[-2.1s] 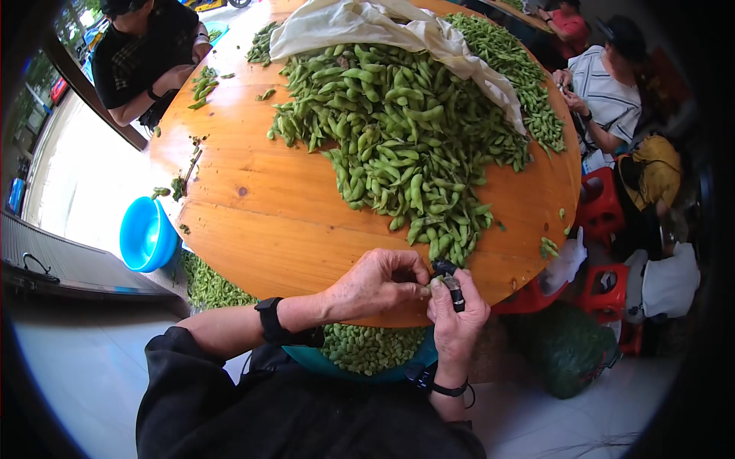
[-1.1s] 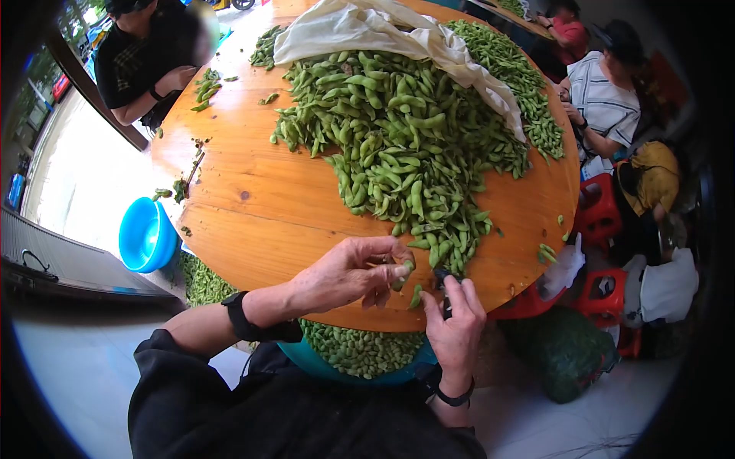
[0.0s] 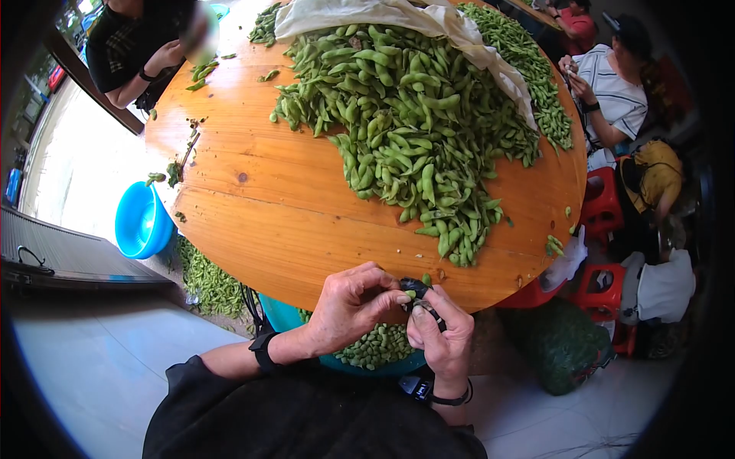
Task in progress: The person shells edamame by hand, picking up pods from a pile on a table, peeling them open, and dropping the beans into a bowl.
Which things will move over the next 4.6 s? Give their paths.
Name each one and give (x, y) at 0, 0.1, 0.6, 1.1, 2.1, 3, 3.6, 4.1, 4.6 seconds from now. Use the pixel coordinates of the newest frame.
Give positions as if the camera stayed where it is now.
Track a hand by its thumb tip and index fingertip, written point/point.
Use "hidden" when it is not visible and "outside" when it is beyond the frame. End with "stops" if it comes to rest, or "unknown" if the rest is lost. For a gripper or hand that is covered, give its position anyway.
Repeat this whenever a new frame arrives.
green edamame pod: (426, 280) (426, 280) (426, 280) (478, 288) hidden hidden hidden hidden hidden
green edamame pod: (409, 295) (409, 295) (427, 317) hidden hidden hidden hidden hidden hidden
green edamame pod: hidden hidden hidden hidden hidden (430, 279) (410, 274) (405, 284) (401, 285)
left hand: (401, 296)/(395, 292) (403, 297)/(396, 291) (425, 308)/(422, 320) (458, 321)/(476, 299) (426, 247)/(443, 227) (422, 285)/(411, 272) (402, 283)/(396, 265) (395, 288)/(387, 285) (394, 293)/(391, 276)
right hand: (414, 311)/(409, 296) (414, 310)/(409, 294) (444, 320)/(437, 303) (551, 340)/(559, 329) (532, 323)/(546, 312) (431, 293)/(421, 285) (408, 291)/(409, 277) (408, 299)/(400, 287) (405, 301)/(404, 290)

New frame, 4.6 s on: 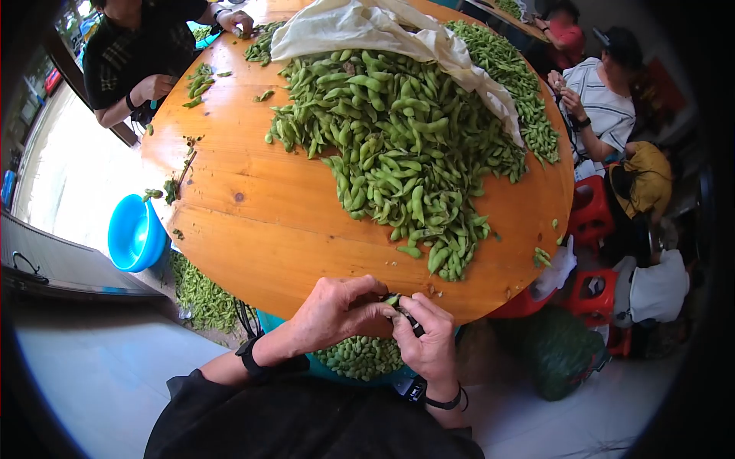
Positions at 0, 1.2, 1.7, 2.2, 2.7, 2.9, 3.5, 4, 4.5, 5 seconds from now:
green edamame pod: (393, 301) (375, 298) hidden hidden hidden hidden hidden hidden hidden hidden
bunch of edamame pods: (446, 243) (446, 243) (446, 243) (449, 241) (397, 256) (373, 247) (362, 252) stops
left hand: (386, 308)/(384, 292) (369, 290)/(380, 290) (357, 338)/(369, 323) (343, 252)/(359, 200) (360, 303)/(369, 272) (362, 306)/(364, 288) (368, 317)/(371, 298) (377, 310)/(378, 306) (386, 312)/(379, 285) (386, 319)/(382, 290)
right hand: (397, 315)/(396, 305) (381, 308)/(389, 294) (513, 350)/(520, 342) (494, 241)/(491, 212) (427, 272)/(431, 244) (405, 262)/(408, 238) (402, 316)/(416, 294) (386, 323)/(402, 301) (399, 329)/(396, 316) (402, 327)/(398, 317)

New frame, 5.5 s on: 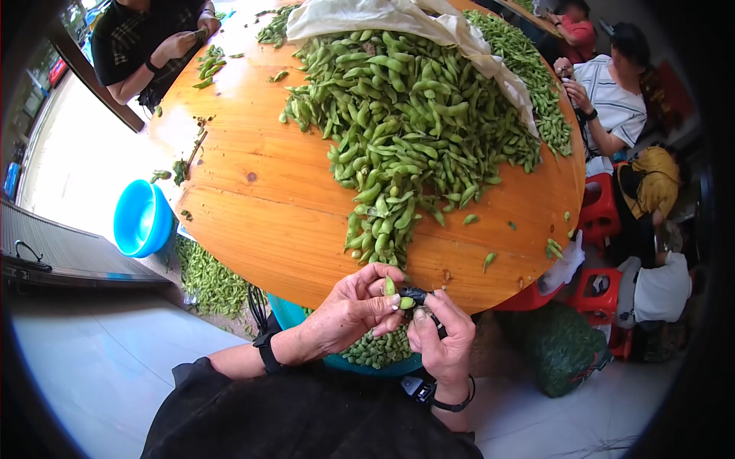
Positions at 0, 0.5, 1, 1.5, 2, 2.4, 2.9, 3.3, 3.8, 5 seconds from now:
green edamame pod: hidden hidden (391, 293) (408, 299) (395, 296) (434, 312) hidden hidden hidden hidden
green edamame pod: hidden hidden hidden hidden hidden hidden (413, 293) (412, 291) (423, 308) hidden
left hand: (396, 299)/(403, 278) (401, 313)/(391, 298) (389, 301)/(388, 285) (393, 306)/(389, 306) (388, 307)/(395, 307) (401, 351)/(410, 331) (413, 302)/(424, 301) (408, 295)/(417, 291) (417, 314)/(417, 315) (370, 347)/(365, 343)
right hand: (418, 313)/(413, 306) (412, 316)/(419, 302) (408, 307)/(411, 302) (404, 313)/(409, 297) (401, 307)/(409, 292) (434, 321)/(437, 301) (414, 316)/(444, 287) (458, 292)/(463, 269) (430, 323)/(428, 309) (427, 296)/(439, 281)

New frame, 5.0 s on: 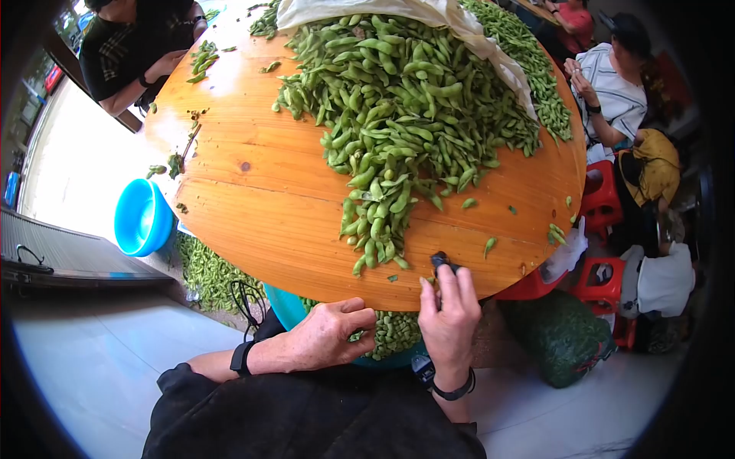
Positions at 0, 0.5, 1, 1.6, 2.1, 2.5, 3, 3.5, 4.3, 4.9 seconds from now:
green edamame pod: (489, 246) (489, 246) (489, 246) (491, 243) (412, 279) (408, 292) (411, 308) hidden hidden hidden
green edamame pod: hidden hidden hidden hidden hidden hidden hidden hidden (425, 287) (392, 304)
left hand: (368, 337)/(363, 333) (261, 241)/(261, 232) (195, 225)/(185, 206) (403, 317)/(411, 304) (407, 287)/(417, 276) (402, 292)/(411, 289) (402, 309)/(394, 315) (377, 340)/(371, 334) (188, 215)/(181, 196) (377, 297)/(391, 302)
right hand: (426, 283)/(438, 267) (556, 311)/(567, 307) (421, 293)/(418, 281) (494, 254)/(513, 240) (420, 289)/(444, 257) (432, 302)/(428, 280) (420, 317)/(414, 306) (483, 289)/(486, 277) (426, 294)/(431, 271) (395, 307)/(404, 282)

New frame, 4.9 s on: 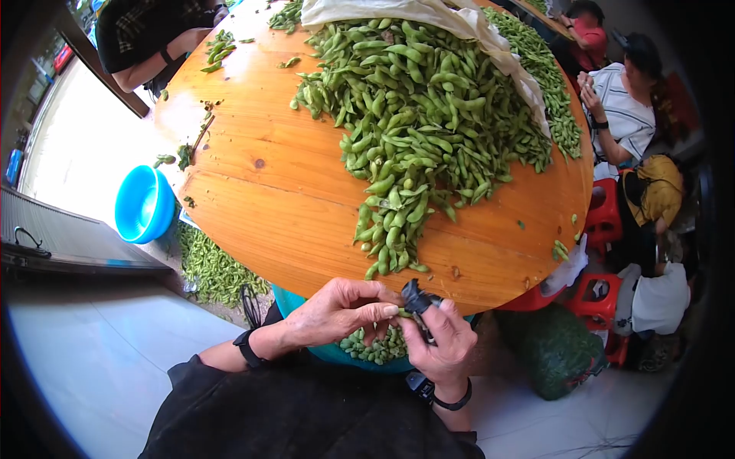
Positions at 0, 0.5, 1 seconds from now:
left hand: (390, 305)/(403, 310) (400, 310)/(400, 308) (402, 324)/(403, 303)
right hand: (406, 315)/(419, 292) (419, 317)/(412, 301) (420, 325)/(414, 316)

